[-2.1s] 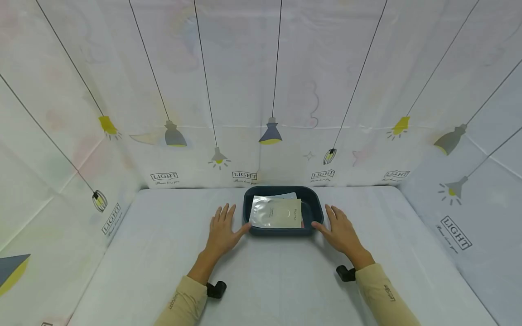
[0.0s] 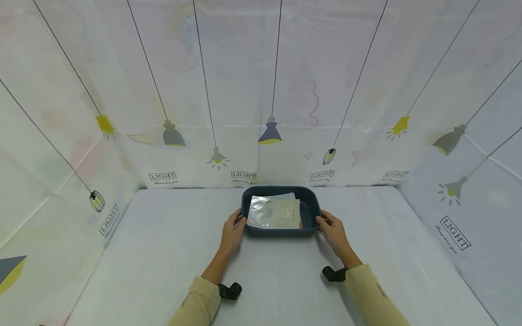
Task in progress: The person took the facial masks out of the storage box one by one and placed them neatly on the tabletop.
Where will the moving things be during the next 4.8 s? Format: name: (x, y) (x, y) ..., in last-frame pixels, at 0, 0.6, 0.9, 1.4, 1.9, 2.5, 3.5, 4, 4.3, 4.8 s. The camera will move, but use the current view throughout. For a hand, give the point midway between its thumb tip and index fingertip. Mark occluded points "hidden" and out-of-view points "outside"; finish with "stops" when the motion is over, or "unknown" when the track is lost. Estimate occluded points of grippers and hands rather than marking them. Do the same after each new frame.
dark blue storage box: (281, 212) (271, 211) (264, 211) (248, 213) (233, 213) (223, 215) stops
beige facial mask packet: (274, 214) (265, 212) (258, 213) (242, 214) (228, 216) (218, 218) stops
left hand: (250, 211) (240, 211) (233, 213) (216, 215) (200, 217) (190, 219) stops
right hand: (323, 211) (313, 212) (306, 212) (290, 214) (275, 215) (267, 217) (267, 218) (270, 207) (266, 201) (252, 202)

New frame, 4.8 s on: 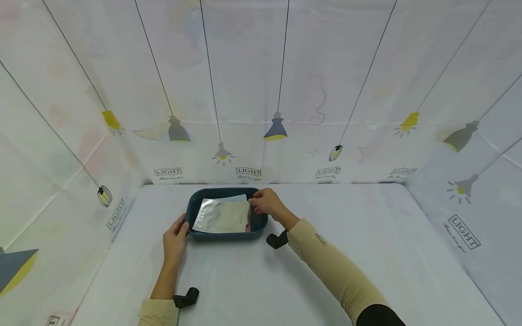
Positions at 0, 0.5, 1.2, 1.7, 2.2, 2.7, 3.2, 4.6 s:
beige facial mask packet: (222, 216) (222, 216) (220, 214) (218, 214) (222, 212) (232, 205) (239, 198) (281, 187)
right hand: (257, 198) (252, 209) (246, 206) (245, 207) (249, 203) (258, 197) (267, 188) (308, 182)

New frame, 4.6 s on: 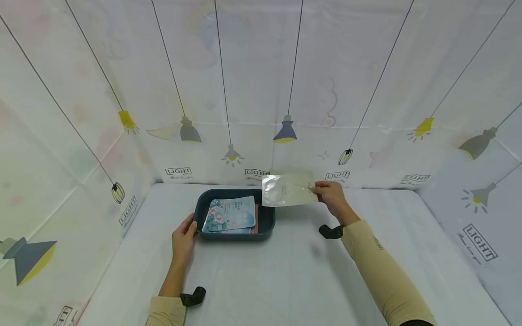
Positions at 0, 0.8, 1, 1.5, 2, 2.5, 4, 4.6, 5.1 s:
beige facial mask packet: (289, 189) (302, 194) (303, 198) (299, 202) stops
right hand: (317, 185) (328, 192) (328, 196) (325, 198) (327, 201) (321, 196) (261, 201) (257, 211) (250, 210)

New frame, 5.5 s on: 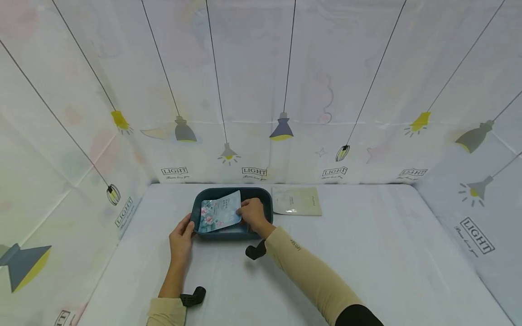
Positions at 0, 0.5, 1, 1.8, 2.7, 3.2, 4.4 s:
blue floral facial mask packet: (220, 213) (225, 210) (235, 202) (265, 188) (305, 179) (321, 185) (341, 199)
right hand: (245, 208) (250, 204) (260, 194) (290, 180) (330, 176) (346, 182) (367, 198)

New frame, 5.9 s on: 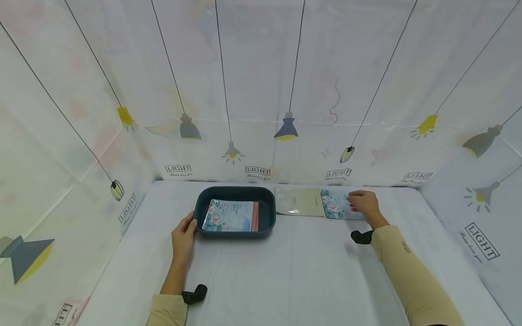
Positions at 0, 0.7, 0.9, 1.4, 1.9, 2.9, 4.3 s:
right hand: (353, 195) (322, 189) (314, 188) (286, 188) (264, 197) (253, 212) (255, 201)

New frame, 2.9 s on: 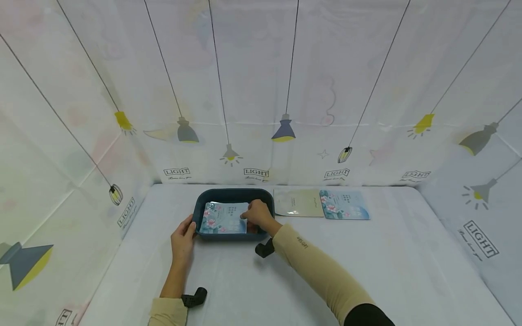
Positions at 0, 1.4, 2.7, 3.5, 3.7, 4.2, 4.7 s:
blue floral facial mask packet: (224, 218) (232, 210) (258, 198) (284, 201) (289, 202) (298, 206) (304, 214)
right hand: (252, 214) (254, 202) (281, 193) (308, 197) (313, 199) (322, 203) (328, 212)

